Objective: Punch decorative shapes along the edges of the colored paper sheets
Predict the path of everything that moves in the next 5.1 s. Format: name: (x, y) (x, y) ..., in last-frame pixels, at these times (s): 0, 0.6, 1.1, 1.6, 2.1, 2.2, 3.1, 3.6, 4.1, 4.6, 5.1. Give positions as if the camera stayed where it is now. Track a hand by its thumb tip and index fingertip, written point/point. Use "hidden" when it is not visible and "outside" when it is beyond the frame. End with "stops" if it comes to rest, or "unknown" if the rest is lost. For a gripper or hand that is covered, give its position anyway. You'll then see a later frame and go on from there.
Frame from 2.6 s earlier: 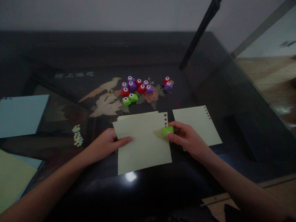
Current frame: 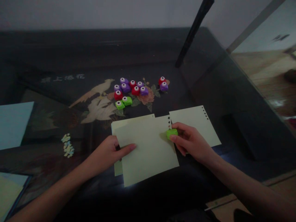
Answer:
green craft punch: (172, 134) (171, 134) (170, 135) (171, 135) (172, 134) (172, 134) (175, 131) (174, 132) (178, 130) (181, 127) (184, 130)
pale green paper sheet: (148, 150) (147, 149) (145, 149) (146, 148) (145, 146) (145, 146) (144, 142) (143, 140) (137, 143) (131, 138) (133, 140)
left hand: (137, 145)/(139, 145) (136, 144)/(139, 143) (135, 145)/(138, 143) (136, 145)/(138, 146) (135, 143)/(136, 145) (134, 143)/(135, 146) (133, 141)/(136, 141) (133, 139)/(135, 138) (126, 141)/(131, 138) (121, 137)/(124, 136) (122, 138)/(126, 138)
right hand: (167, 136)/(168, 132) (167, 137)/(168, 133) (167, 139)/(168, 134) (168, 138)/(168, 133) (169, 138)/(168, 132) (169, 138)/(168, 132) (173, 131)/(169, 129) (175, 128)/(169, 132) (179, 122)/(167, 131) (183, 118)/(170, 127) (184, 120)/(176, 125)

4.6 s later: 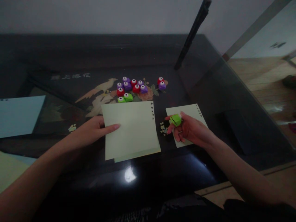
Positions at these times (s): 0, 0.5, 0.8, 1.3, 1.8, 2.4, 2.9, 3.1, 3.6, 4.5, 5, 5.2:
green craft punch: (175, 120) (177, 122) (176, 114) (166, 92) (164, 91) stops
pale green paper sheet: (131, 129) (133, 131) (132, 132) (132, 132) (135, 134) (134, 134) (137, 131) (138, 129) (142, 124) (196, 124) (190, 124) (189, 125)
left hand: (121, 127)/(124, 128) (122, 128)/(126, 130) (122, 127)/(126, 129) (121, 128)/(125, 128) (122, 130)/(126, 130) (123, 131)/(127, 132) (124, 129)/(130, 125) (125, 129)/(130, 127) (122, 122)/(123, 124) (179, 107)/(182, 105) (173, 110)/(176, 108) (172, 111)/(175, 109)
right hand: (177, 112)/(166, 121) (178, 113)/(171, 119) (176, 117)/(171, 110) (165, 95)/(165, 90) (164, 95)/(165, 89) (163, 94)/(165, 88) (160, 118)/(158, 122) (157, 126)/(157, 125) (161, 122)/(162, 120) (212, 120)/(213, 111) (205, 121)/(207, 112) (204, 121)/(206, 112)

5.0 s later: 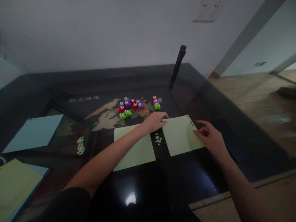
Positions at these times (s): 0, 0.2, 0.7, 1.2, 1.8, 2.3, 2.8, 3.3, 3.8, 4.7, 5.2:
pale green paper sheet: (134, 147) (134, 147) (134, 147) (134, 147) (134, 147) (134, 147) (134, 147) (133, 143) (131, 140) (130, 137) (127, 133)
left hand: (166, 122)/(168, 120) (165, 123)/(168, 121) (166, 122)/(168, 120) (160, 124)/(165, 121) (154, 113)/(158, 110) (119, 134)/(122, 127) (123, 141)/(123, 126) (123, 139)/(121, 127) (120, 134)/(116, 127) (121, 136)/(119, 144) (118, 132)/(116, 139)
right hand: (195, 130)/(196, 123) (194, 131)/(196, 123) (196, 131)/(195, 126) (195, 129)/(194, 123) (195, 128)/(193, 123) (150, 132)/(146, 122) (147, 138)/(143, 122) (148, 131)/(142, 121) (146, 131)/(145, 122) (145, 129)/(148, 131) (146, 112)/(145, 109)

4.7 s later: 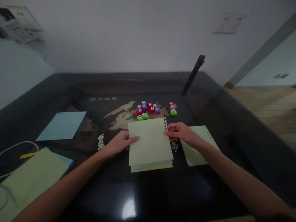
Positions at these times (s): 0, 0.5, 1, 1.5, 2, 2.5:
pale green paper sheet: (149, 140) (145, 135) (146, 137) (146, 138) (147, 138) (154, 149)
purple craft punch: (157, 110) (157, 110) (157, 110) (159, 112) (179, 124) (180, 135)
left hand: (140, 138)/(136, 145) (136, 134)/(133, 140) (137, 135)/(134, 141) (138, 135)/(133, 142) (139, 137)/(139, 140) (145, 146)/(145, 150)
right hand: (164, 133)/(167, 136) (163, 116)/(162, 114) (155, 113)/(157, 109) (157, 114)/(158, 111) (175, 127)/(175, 121) (182, 136)/(178, 128)

